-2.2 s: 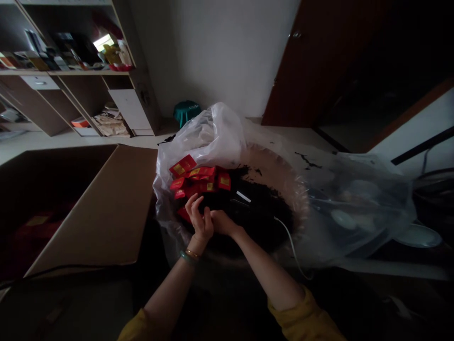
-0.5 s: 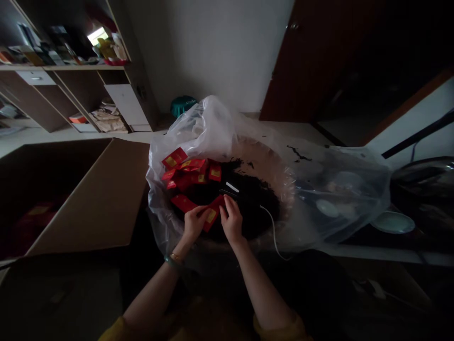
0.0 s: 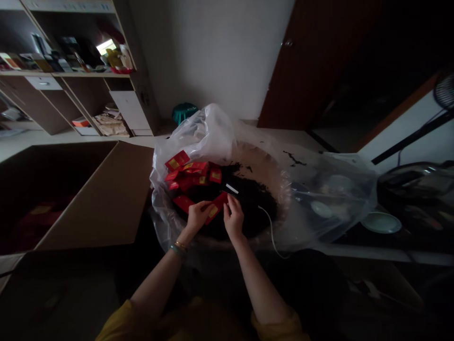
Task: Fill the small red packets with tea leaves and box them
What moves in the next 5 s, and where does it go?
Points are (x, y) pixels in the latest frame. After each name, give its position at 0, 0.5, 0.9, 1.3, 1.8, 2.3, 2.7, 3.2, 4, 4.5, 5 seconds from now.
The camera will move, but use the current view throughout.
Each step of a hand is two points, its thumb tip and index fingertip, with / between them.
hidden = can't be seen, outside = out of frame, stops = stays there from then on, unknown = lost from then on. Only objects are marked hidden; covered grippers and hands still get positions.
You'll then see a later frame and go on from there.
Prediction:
small red tea packet: (216, 207) (214, 208) (214, 207) (215, 209) (219, 210) (213, 204) (213, 203) (213, 197) (197, 190) stops
left hand: (213, 205)/(213, 203) (213, 206)/(213, 204) (212, 205)/(212, 203) (213, 207)/(214, 205) (215, 209)/(215, 207) (205, 199)/(209, 197) (200, 196)/(207, 194) (213, 205)/(207, 184) (201, 191)/(194, 183) stops
right hand: (226, 204)/(226, 193) (224, 204)/(224, 196) (225, 204)/(226, 194) (222, 203)/(225, 205) (220, 207)/(222, 210) (215, 205)/(214, 203) (216, 203)/(213, 202) (219, 189)/(210, 193) (204, 222)/(197, 221) (197, 231)/(190, 218) (208, 218)/(202, 211)

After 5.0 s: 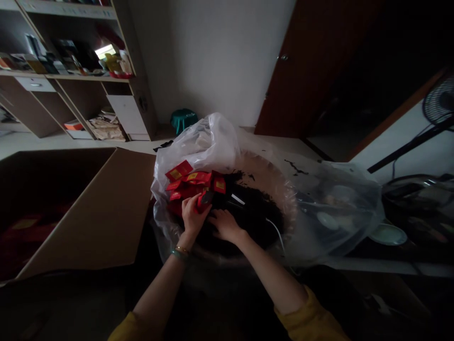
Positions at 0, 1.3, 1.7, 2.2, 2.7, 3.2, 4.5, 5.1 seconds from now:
left hand: (209, 204)/(201, 194) (217, 212)/(209, 197) (217, 212)/(209, 198) (217, 213)/(209, 198) (216, 212)/(209, 200) (211, 212)/(209, 201) (212, 209)/(204, 199) (215, 211)/(206, 199)
right hand: (213, 231)/(207, 223) (221, 203)/(214, 196) (219, 203)/(213, 193) (215, 207)/(213, 200) (213, 205)/(214, 196) (213, 206)/(203, 200) (213, 204)/(214, 196) (214, 202)/(218, 203)

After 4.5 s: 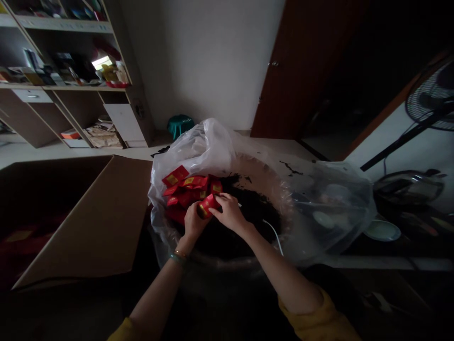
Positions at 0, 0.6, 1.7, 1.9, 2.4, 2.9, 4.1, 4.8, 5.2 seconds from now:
small red tea packet: (208, 206) (208, 209) (215, 218) (214, 218) (217, 220) (214, 214) stops
left hand: (209, 213)/(201, 203) (213, 215)/(204, 203) (218, 206)/(217, 205) (215, 204)/(216, 205) (219, 209)/(218, 211) (224, 215)/(220, 210) (225, 216)/(221, 213) (222, 210)/(219, 208) (223, 211)/(219, 208)
right hand: (210, 208)/(211, 200) (211, 206)/(215, 207) (218, 204)/(217, 204) (220, 203)/(220, 193) (219, 206)/(220, 207) (219, 205)/(218, 203) (216, 209)/(218, 208) (233, 212)/(236, 203) (238, 210)/(239, 202)

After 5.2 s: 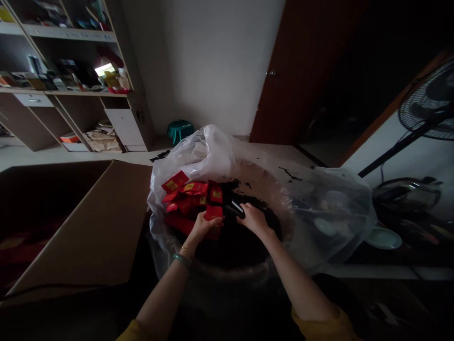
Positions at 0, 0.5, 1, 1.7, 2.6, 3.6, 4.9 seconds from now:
small red tea packet: (214, 220) (215, 226) (215, 227) (215, 228) (215, 230) (214, 228) (209, 190)
black handheld heat sealer with white cord: (238, 210) (227, 212) (227, 212) (226, 214) (227, 213) (236, 205) (244, 209)
left hand: (224, 218)/(220, 215) (225, 222)/(222, 221) (225, 221)/(223, 220) (225, 222)/(223, 222) (221, 214)/(221, 211) (220, 214)/(217, 208) (198, 209)/(197, 202)
right hand: (239, 217)/(239, 208) (226, 216)/(219, 207) (227, 217)/(221, 207) (226, 217)/(221, 209) (228, 216)/(223, 210) (235, 210)/(233, 200) (211, 201)/(209, 198)

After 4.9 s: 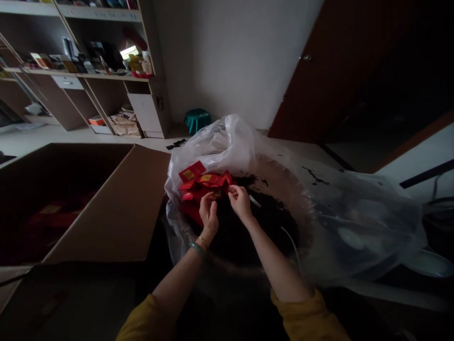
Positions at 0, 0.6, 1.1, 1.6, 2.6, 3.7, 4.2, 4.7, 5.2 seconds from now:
small red tea packet: hidden hidden (216, 203) (229, 206) (230, 216) (234, 209) (235, 210) (227, 205) (226, 204)
left hand: (214, 201)/(213, 194) (215, 204)/(214, 196) (215, 204)/(215, 197) (227, 206)/(228, 204) (231, 209)/(232, 207) (221, 198)/(227, 197) (232, 215)/(235, 200) (228, 209)/(226, 199) (225, 207)/(223, 197)

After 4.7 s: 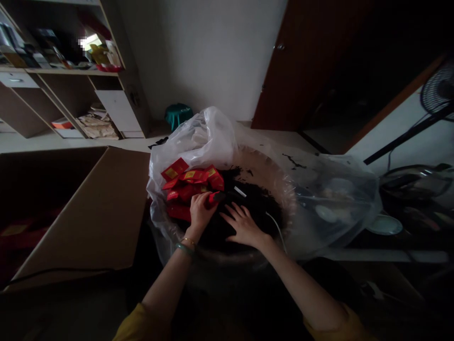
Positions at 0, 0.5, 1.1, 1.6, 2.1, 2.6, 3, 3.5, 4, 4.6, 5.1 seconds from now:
right hand: (226, 237)/(220, 213) (215, 223)/(211, 216) (220, 191)/(219, 189) (214, 196)/(215, 180) (217, 187)/(213, 183) (222, 216)/(215, 203) (226, 218)/(220, 217) (218, 194)/(212, 183) (216, 196)/(215, 200) (218, 198)/(215, 199) (213, 202)/(214, 204)

